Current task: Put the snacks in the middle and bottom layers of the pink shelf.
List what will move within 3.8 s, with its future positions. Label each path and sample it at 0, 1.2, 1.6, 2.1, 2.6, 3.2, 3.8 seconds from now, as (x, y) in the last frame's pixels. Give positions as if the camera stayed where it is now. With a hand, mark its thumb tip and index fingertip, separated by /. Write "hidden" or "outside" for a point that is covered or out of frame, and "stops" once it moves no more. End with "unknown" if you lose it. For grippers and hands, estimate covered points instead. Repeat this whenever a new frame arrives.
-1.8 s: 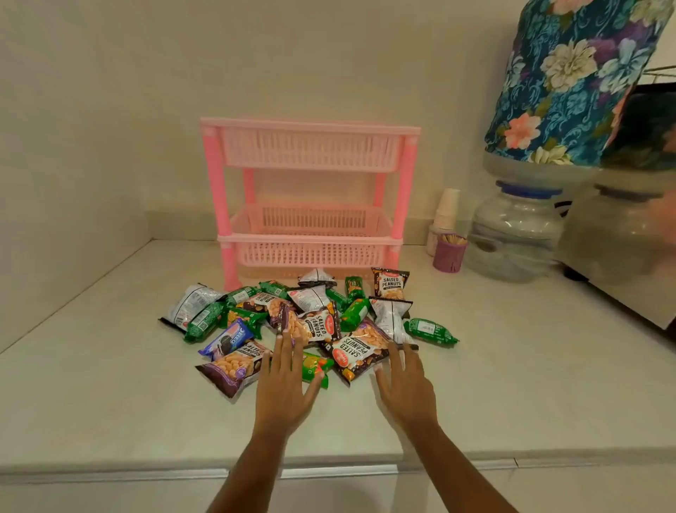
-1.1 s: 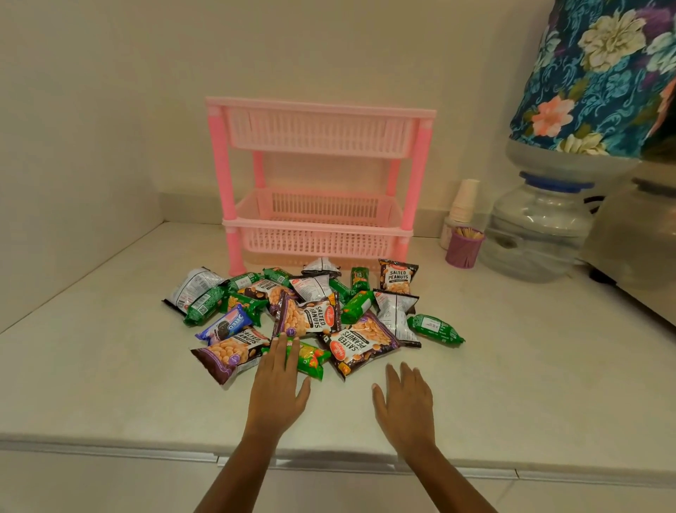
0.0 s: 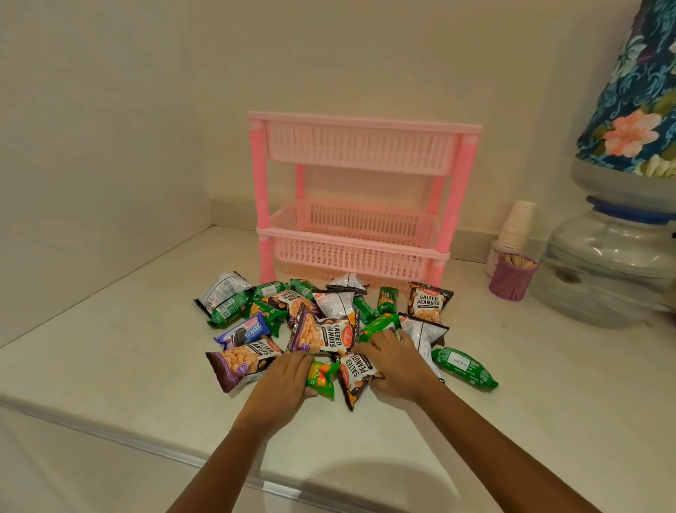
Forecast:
light green snack packet: (320, 378) (336, 211) (351, 208) (367, 240) (353, 231) stops
salted peanuts bag: (361, 370) (389, 232) (388, 229) stops
dark green biscuit packet: (388, 300) (388, 300) (388, 300) (388, 300) (388, 300) (388, 293) (393, 227)
left hand: (326, 381)/(306, 378) (339, 220)/(324, 211) (354, 210)/(340, 202) (365, 213)/(357, 231) (360, 251)/(360, 245) (364, 278)/(345, 281) (358, 277)/(347, 279)
right hand: (369, 374)/(352, 342) (398, 235)/(398, 224) (395, 226)/(402, 215) (399, 223)/(402, 218) (385, 265)/(383, 264) (377, 303)/(379, 288) (384, 230)/(379, 219)

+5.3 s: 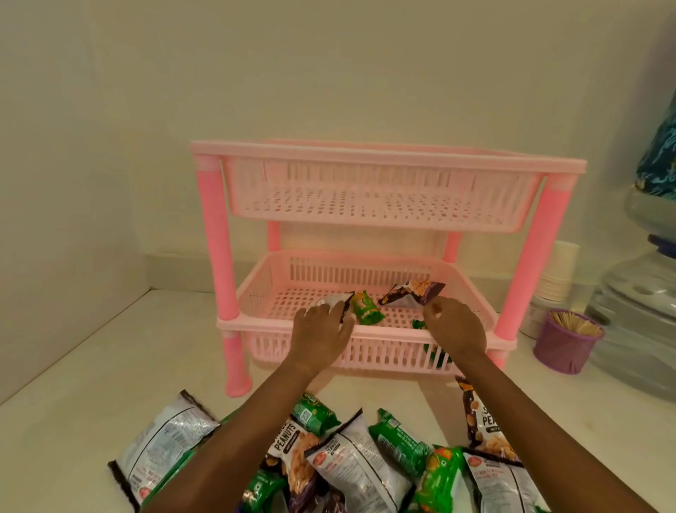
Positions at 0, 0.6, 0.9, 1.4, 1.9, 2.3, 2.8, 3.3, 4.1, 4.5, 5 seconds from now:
salted peanuts bag: (334, 303) (324, 313) (324, 313) (324, 313) hidden hidden hidden hidden hidden hidden hidden
salted peanuts bag: (357, 465) (346, 461) (347, 456) (363, 351) (373, 322) (322, 310) (327, 307) stops
salted peanuts bag: (295, 453) (294, 474) (295, 472) (310, 445) (302, 328) (309, 277) (326, 262) (312, 284) stops
dark green biscuit packet: (314, 414) (314, 414) (314, 414) (314, 414) (314, 414) (314, 414) (314, 414) (314, 414) (290, 397) (289, 281) (270, 327)
left hand: (349, 314)/(342, 299) (286, 448)/(320, 421) (283, 462)/(311, 428) (299, 439)/(318, 407) (292, 339)/(305, 309) (302, 288)/(290, 270) (316, 267)/(308, 246) (320, 284)/(315, 286) (262, 335)/(268, 301) (256, 371)/(261, 324) (266, 347)/(266, 298)
right hand: (431, 305)/(428, 314) (329, 470)/(334, 406) (343, 474)/(332, 413) (350, 359)/(344, 314) (357, 318)/(332, 316) (347, 329)/(331, 326) (362, 297)/(349, 300) (364, 291)/(355, 297) (285, 405)/(275, 368) (281, 291)/(287, 266) (292, 291)/(281, 283)

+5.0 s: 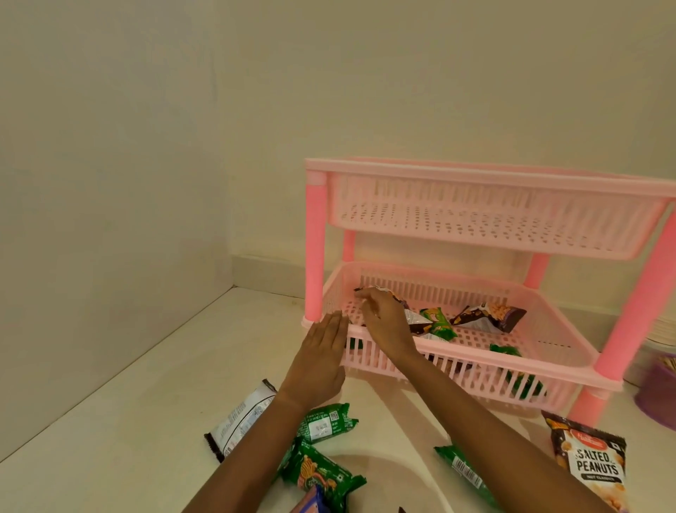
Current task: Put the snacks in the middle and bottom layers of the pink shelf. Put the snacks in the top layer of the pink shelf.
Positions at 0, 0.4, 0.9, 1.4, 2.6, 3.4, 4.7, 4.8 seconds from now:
dark green biscuit packet: (325, 423) (325, 423) (313, 430) (365, 336) (558, 230) stops
salted peanuts bag: (242, 421) (242, 421) (253, 427) (291, 363) (524, 128) (457, 210) stops
left hand: (339, 357)/(343, 310) (289, 405)/(278, 358) (269, 434)/(247, 412) (296, 366)/(276, 354) (545, 132)/(495, 106) (495, 150)/(468, 140) outside/(611, 455) outside/(614, 493)
right hand: (366, 305)/(355, 297) (337, 420)/(313, 401) (327, 431)/(308, 401) (385, 364)/(374, 320) (570, 178)/(574, 187) (590, 167)/(590, 196) outside/(661, 478) outside

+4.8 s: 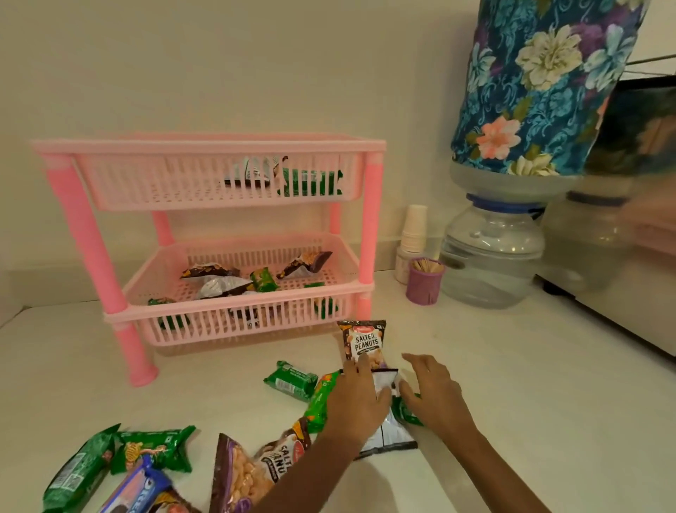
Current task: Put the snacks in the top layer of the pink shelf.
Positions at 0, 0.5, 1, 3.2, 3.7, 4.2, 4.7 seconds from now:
salted peanuts bag: (386, 418) (385, 402) (365, 311) (258, 184) (255, 180) (251, 177) (251, 177)
dark green biscuit packet: (406, 410) (418, 411) (412, 308) (308, 170) stops
light green snack packet: (321, 400) (321, 400) (321, 400) (321, 400) (321, 400) (321, 400) (322, 414)
left hand: (389, 381)/(368, 351) (389, 404)/(356, 362) (368, 309)/(355, 285) (260, 145)/(256, 145) (264, 173)/(264, 163) (275, 352)/(296, 327) (277, 386)/(287, 363)
right hand: (400, 374)/(403, 347) (419, 428)/(415, 393) (405, 330)/(407, 296) (309, 90)/(300, 92) (320, 199)/(312, 205) (322, 377)/(295, 365) (326, 423)/(307, 404)

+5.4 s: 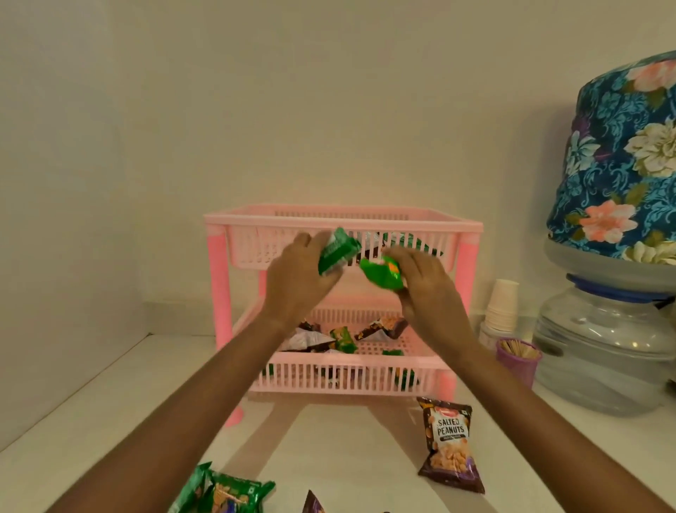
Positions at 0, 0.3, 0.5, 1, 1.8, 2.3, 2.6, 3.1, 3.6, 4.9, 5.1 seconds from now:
dark green biscuit packet: (338, 251) (307, 168) (292, 194) (256, 245) stops
light green snack packet: (382, 273) (344, 177) (331, 172) (313, 200) (292, 248) stops
salted peanuts bag: (450, 441) (450, 441) (450, 441) (450, 441) (450, 441) (450, 441) (450, 441) (447, 439) (423, 466) (363, 189) (337, 161)
salted peanuts bag: (313, 502) (313, 502) (313, 502) (313, 502) (313, 502) (313, 502) (313, 502) (313, 502) outside (288, 230) (271, 188)
left hand: (342, 260)/(329, 224) (314, 186)/(296, 151) (293, 202)/(278, 186) (263, 207)/(263, 205) (264, 204)/(260, 215) (348, 374)/(330, 340) (378, 463)/(361, 431) (379, 481)/(358, 474) outside/(357, 504) (292, 241)/(280, 202) (275, 203)/(259, 166)
right hand: (394, 288)/(387, 252) (360, 189)/(353, 155) (348, 183)/(341, 152) (322, 215)/(322, 198) (312, 193)/(305, 191) (398, 360)/(391, 352) (414, 434)/(425, 402) (426, 462)/(433, 419) (409, 483)/(412, 441) (351, 210)/(351, 168) (334, 177)/(332, 138)

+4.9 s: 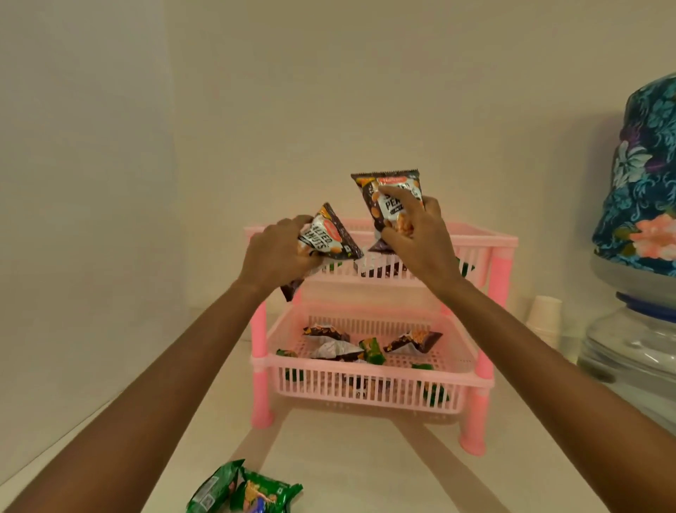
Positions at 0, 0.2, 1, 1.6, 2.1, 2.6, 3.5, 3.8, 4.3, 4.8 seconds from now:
salted peanuts bag: (392, 206) (368, 179) (329, 223) (334, 257) stops
salted peanuts bag: (321, 243) (306, 205) (319, 188) (334, 226) (327, 231) stops
salted peanuts bag: outside outside outside outside outside outside outside outside outside (396, 354)
left hand: (324, 254)/(314, 216) (310, 217)/(296, 183) (323, 201)/(316, 177) (336, 246)/(329, 254) (350, 211)/(336, 232) (333, 254)/(330, 230) (243, 500)/(241, 497) outside/(239, 508) (275, 440)/(279, 427) (349, 369)/(345, 348)
right hand: (381, 225)/(381, 185) (365, 193)/(363, 157) (330, 220)/(339, 212) (379, 211)/(377, 200) (376, 244)/(369, 242) (379, 206)/(377, 207) outside outside outside/(321, 501) (404, 369)/(407, 361)

